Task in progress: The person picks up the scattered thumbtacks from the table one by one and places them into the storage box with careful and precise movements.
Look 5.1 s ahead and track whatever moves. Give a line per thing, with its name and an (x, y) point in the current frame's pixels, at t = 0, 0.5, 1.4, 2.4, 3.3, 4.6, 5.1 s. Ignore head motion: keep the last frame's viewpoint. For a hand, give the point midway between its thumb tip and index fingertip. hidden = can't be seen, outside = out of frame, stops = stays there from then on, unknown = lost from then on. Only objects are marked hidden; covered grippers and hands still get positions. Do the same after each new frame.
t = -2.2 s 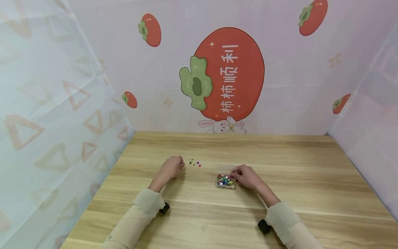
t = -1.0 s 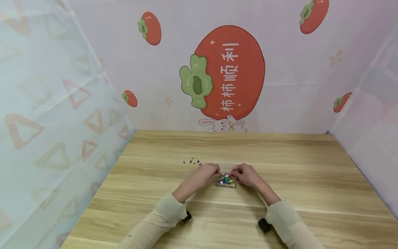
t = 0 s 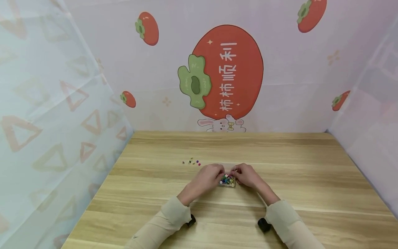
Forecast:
brown thumbtack: (183, 163) (184, 163) (184, 163) (200, 171) (222, 175) hidden hidden
left hand: (221, 175) (192, 165) (179, 164) (197, 173) (220, 176) (198, 167) (195, 164)

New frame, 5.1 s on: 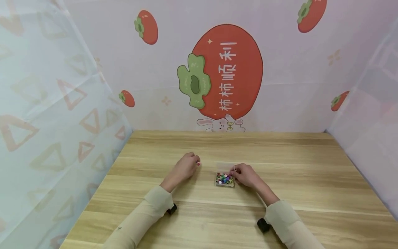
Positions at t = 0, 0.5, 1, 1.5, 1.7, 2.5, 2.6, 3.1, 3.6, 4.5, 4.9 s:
pink thumbtack: (198, 164) (200, 165) (208, 170) (225, 175) hidden hidden hidden hidden hidden hidden hidden
left hand: (194, 164) (193, 167) (205, 170) (221, 178) (226, 177) (223, 175) (219, 173) (189, 164) (185, 162) stops

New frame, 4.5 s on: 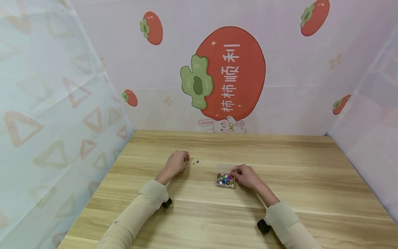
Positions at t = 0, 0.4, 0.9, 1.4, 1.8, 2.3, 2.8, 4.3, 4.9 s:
dark green thumbtack: (188, 161) (190, 162) (202, 169) (218, 177) hidden hidden hidden hidden hidden
gold thumbtack: (193, 163) (193, 163) (193, 163) (193, 163) (193, 163) (193, 163) (193, 163) (195, 163) (212, 171)
left hand: (185, 161) (187, 162) (198, 170) (214, 180) (223, 179) (229, 178) (215, 173) (193, 165) (210, 172)

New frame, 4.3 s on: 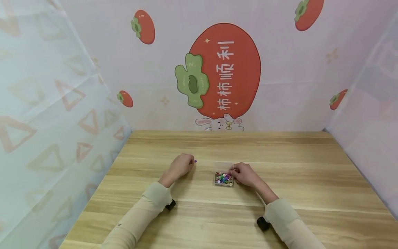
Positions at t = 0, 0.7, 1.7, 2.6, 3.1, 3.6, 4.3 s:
gold thumbtack: (192, 163) (209, 170) hidden hidden hidden hidden hidden
purple thumbtack: (195, 161) (195, 161) (195, 161) (195, 161) (195, 161) (195, 161) (204, 166)
left hand: (191, 165) (206, 172) unknown

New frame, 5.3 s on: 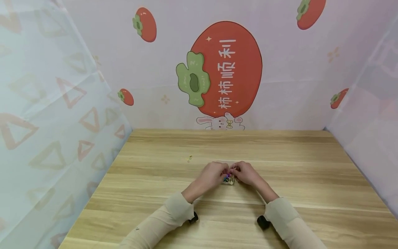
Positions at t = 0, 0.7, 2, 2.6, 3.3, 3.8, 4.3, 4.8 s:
yellow thumbtack: (188, 160) (188, 160) (188, 160) (188, 162) (204, 168) (217, 173) hidden hidden
left hand: (226, 175) (221, 171) (184, 161) (183, 162) (199, 168) (215, 174) (226, 174) (221, 172)

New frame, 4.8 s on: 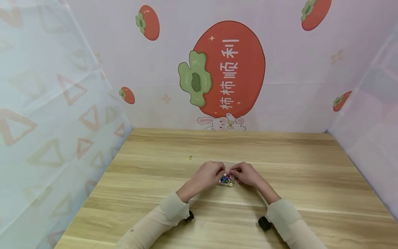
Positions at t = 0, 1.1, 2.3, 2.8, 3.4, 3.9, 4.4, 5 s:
gold thumbtack: (190, 158) (190, 158) (194, 162) (208, 168) (227, 172) hidden hidden hidden
left hand: (222, 172) (186, 160) (189, 162) (204, 168) (223, 174) (228, 173) (213, 169) (189, 158)

